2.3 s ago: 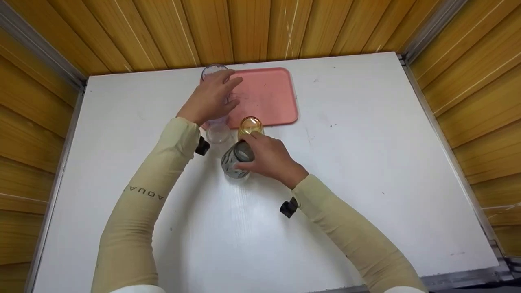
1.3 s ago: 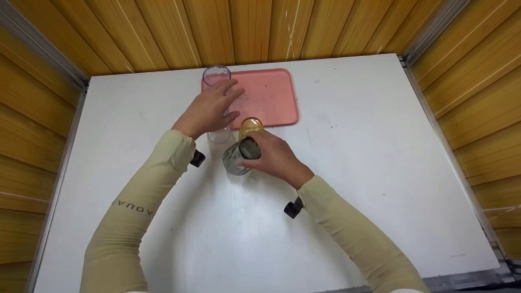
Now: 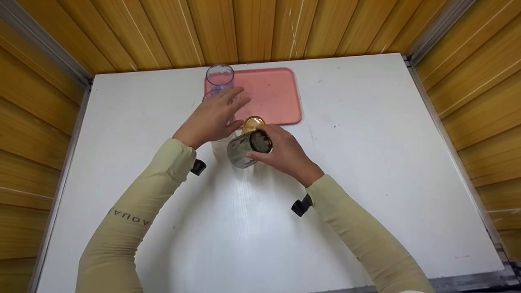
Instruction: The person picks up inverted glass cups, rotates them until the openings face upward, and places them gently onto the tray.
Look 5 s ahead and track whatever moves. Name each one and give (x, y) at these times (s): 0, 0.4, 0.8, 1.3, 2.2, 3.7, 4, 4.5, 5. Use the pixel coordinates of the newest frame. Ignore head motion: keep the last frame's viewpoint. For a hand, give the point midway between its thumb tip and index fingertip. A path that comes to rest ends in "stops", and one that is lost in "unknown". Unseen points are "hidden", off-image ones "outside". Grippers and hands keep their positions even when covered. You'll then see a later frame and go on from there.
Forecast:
smoky gray glass cup: (248, 149) (249, 147) (250, 145) (251, 143) (253, 141) (260, 132) stops
left hand: (252, 114) (255, 116) (256, 117) (256, 119) (255, 121) (258, 125) (258, 130) stops
right hand: (256, 143) (256, 141) (257, 139) (260, 139) (262, 136) (272, 127) stops

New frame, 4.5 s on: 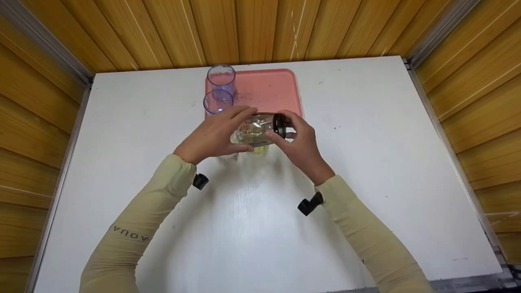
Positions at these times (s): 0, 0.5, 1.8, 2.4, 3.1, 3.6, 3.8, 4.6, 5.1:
right hand: (276, 125) (275, 126) (267, 134) (263, 138) (264, 137) (266, 135) stops

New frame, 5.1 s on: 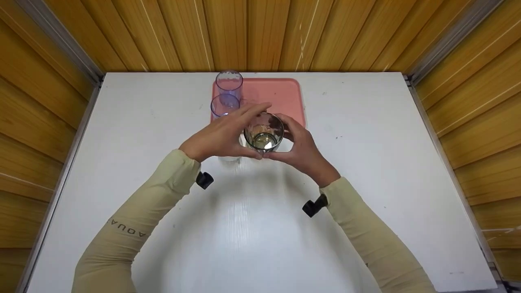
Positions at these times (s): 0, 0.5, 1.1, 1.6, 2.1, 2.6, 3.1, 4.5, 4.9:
smoky gray glass cup: (264, 133) (266, 132) (265, 132) (268, 133) (268, 131) (268, 132) (269, 135) (279, 137) (284, 136)
left hand: (271, 135) (267, 135) (269, 137) (271, 136) (271, 135) (270, 137) (270, 141) (257, 142) (246, 141)
right hand: (272, 137) (274, 136) (273, 137) (273, 135) (275, 134) (277, 134) (274, 136) (280, 139) (285, 137)

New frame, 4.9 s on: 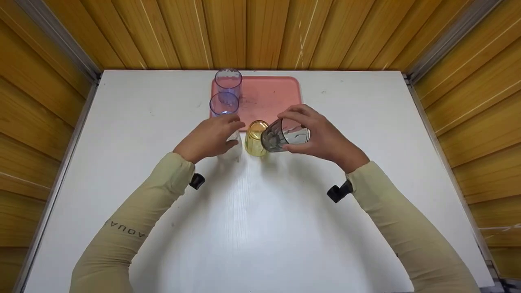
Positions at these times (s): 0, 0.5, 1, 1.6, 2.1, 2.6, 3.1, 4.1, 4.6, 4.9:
smoky gray glass cup: (284, 134) (287, 132) (290, 127) (293, 120) (293, 116) (292, 114) stops
right hand: (285, 136) (288, 133) (290, 129) (294, 121) (293, 116) (293, 113) (294, 110) stops

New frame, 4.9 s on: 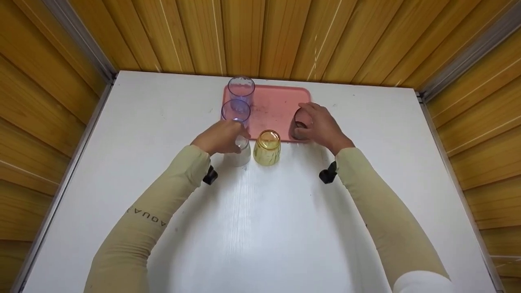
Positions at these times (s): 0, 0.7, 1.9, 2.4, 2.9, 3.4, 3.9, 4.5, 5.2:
clear glass cup: (239, 151) (239, 151) (239, 151) (239, 151) (239, 151) (238, 150) (241, 149) (244, 146) (248, 141)
left hand: (248, 149) (249, 150) (248, 149) (248, 151) (248, 150) (247, 148) (247, 146) (251, 142) (255, 137)
right hand: (301, 120) (301, 119) (306, 120) (301, 122) (298, 123) (295, 127) (291, 129) (282, 135) (272, 141)

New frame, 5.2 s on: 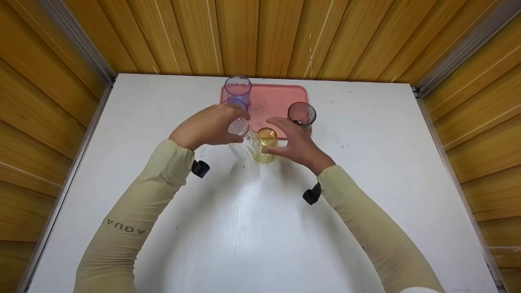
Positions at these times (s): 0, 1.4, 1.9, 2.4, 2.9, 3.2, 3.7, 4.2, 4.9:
clear glass cup: (244, 139) (260, 133) (265, 136) (265, 138) (265, 140) (265, 138) (266, 134) (267, 131) (271, 129)
left hand: (251, 135) (262, 128) (268, 134) (267, 136) (267, 139) (268, 142) (269, 137) (270, 136) (272, 134)
right hand: (268, 139) (268, 141) (272, 140) (273, 142) (274, 143) (274, 141) (275, 136) (279, 129) (282, 130)

